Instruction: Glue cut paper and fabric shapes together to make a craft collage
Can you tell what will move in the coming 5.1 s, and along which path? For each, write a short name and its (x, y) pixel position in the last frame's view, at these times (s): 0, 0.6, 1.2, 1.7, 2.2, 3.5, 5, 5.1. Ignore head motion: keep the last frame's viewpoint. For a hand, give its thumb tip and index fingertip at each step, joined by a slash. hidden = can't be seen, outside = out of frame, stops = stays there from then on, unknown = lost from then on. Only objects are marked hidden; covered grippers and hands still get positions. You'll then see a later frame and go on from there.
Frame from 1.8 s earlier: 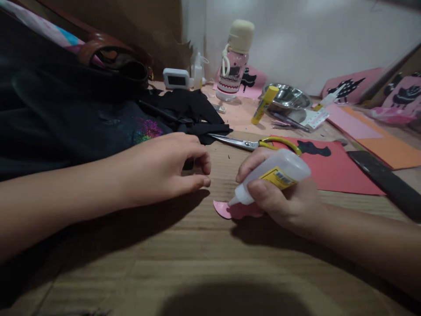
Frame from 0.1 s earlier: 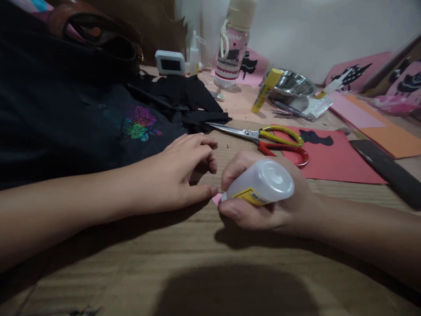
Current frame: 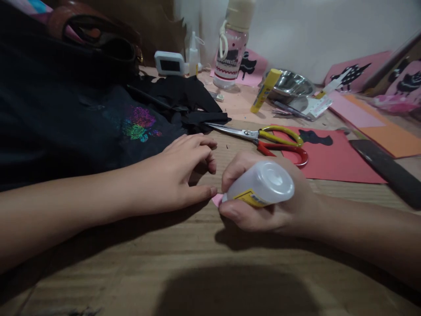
white glue bottle with yellow label: (261, 186) (271, 190) (266, 187) (262, 187) (294, 182) (285, 189) (320, 181) (338, 179)
right hand: (207, 208)/(236, 204) (218, 213)/(243, 206) (213, 211)/(238, 201) (213, 209)/(240, 201) (242, 200)/(259, 193) (235, 204)/(258, 206) (266, 192)/(273, 187) (273, 194)/(277, 186)

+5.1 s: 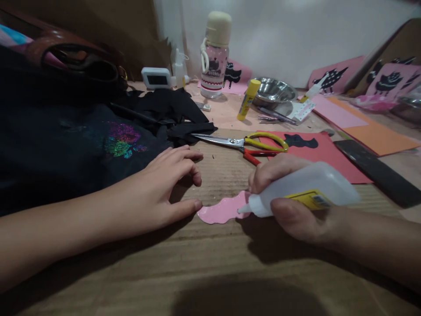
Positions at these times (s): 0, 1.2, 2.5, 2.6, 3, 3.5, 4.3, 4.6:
white glue bottle with yellow label: (304, 191) (286, 202) (290, 195) (296, 190) (291, 197) (296, 187) (317, 185) (304, 187)
right hand: (246, 209)/(253, 199) (238, 213)/(249, 209) (246, 200)/(265, 205) (251, 197)/(269, 200) (247, 209)/(260, 206) (252, 199)/(265, 198) (267, 191)/(277, 192) (261, 197)/(278, 199)

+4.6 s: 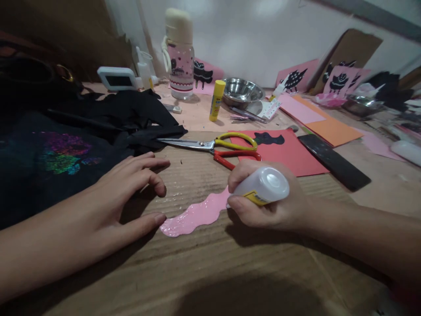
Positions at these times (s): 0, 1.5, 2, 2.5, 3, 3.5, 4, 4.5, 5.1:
white glue bottle with yellow label: (261, 188) (266, 174) (264, 165) (297, 134) (218, 190) (195, 206) (218, 203) (234, 194) (272, 185)
right hand: (221, 202)/(239, 202) (230, 183)/(255, 189) (230, 172)/(251, 177) (280, 114)/(272, 136) (158, 224)/(181, 217) (142, 234)/(174, 230) (168, 226)/(196, 221) (192, 209)/(208, 204) (218, 195)/(231, 192)

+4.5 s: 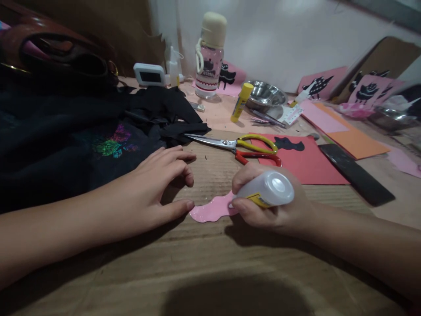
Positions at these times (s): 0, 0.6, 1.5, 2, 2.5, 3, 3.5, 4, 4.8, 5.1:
white glue bottle with yellow label: (265, 190) (309, 186) (268, 185) (262, 194) (268, 179) (276, 188) (270, 189) (283, 167) (274, 180) (246, 192)
right hand: (225, 200)/(237, 198) (252, 190)/(265, 188) (227, 194)/(244, 195) (223, 208)/(238, 200) (234, 185)/(260, 193) (233, 202)/(246, 197) (233, 197)/(259, 202) (250, 173)/(269, 184) (236, 193)/(248, 188) (207, 215)/(232, 206)

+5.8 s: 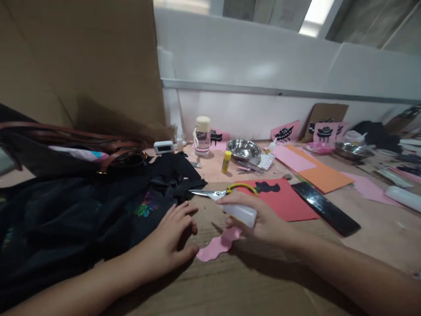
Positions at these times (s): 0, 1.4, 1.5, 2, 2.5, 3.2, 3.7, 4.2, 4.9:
white glue bottle with yellow label: (239, 213) (211, 165) stops
wavy pink paper cutout: (219, 245) (216, 237) (216, 238) (216, 235) (212, 239) stops
black fabric piece with glitter print: (141, 213) (141, 213) (141, 213) (141, 213) (141, 213) (137, 214) (146, 200) (61, 251) outside
left hand: (195, 247)/(194, 238) (187, 232)/(193, 233) (187, 230)/(192, 232) (190, 220)/(195, 224) (182, 221)/(192, 221) (158, 188)/(168, 184) (158, 168)/(157, 166) (57, 212)/(106, 180) (179, 291)/(194, 297)
right hand: (224, 226)/(217, 205) (203, 169)/(205, 162) (207, 173)/(208, 165) (257, 236)/(244, 214) (253, 265)/(249, 251) (256, 258)/(253, 238) (259, 257)/(257, 235) (270, 269)/(261, 239) (242, 308)/(258, 312)

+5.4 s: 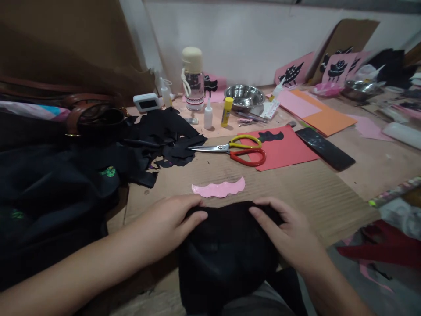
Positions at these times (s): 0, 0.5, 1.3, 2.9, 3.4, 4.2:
black fabric piece with glitter print: (227, 250) (220, 241) (213, 208) (212, 206) (211, 213) (211, 213)
right hand: (251, 208)/(248, 208) (258, 204)/(248, 210) (253, 188)/(245, 190) (259, 172)/(258, 161) (229, 226)/(221, 191) (243, 212)/(239, 182)

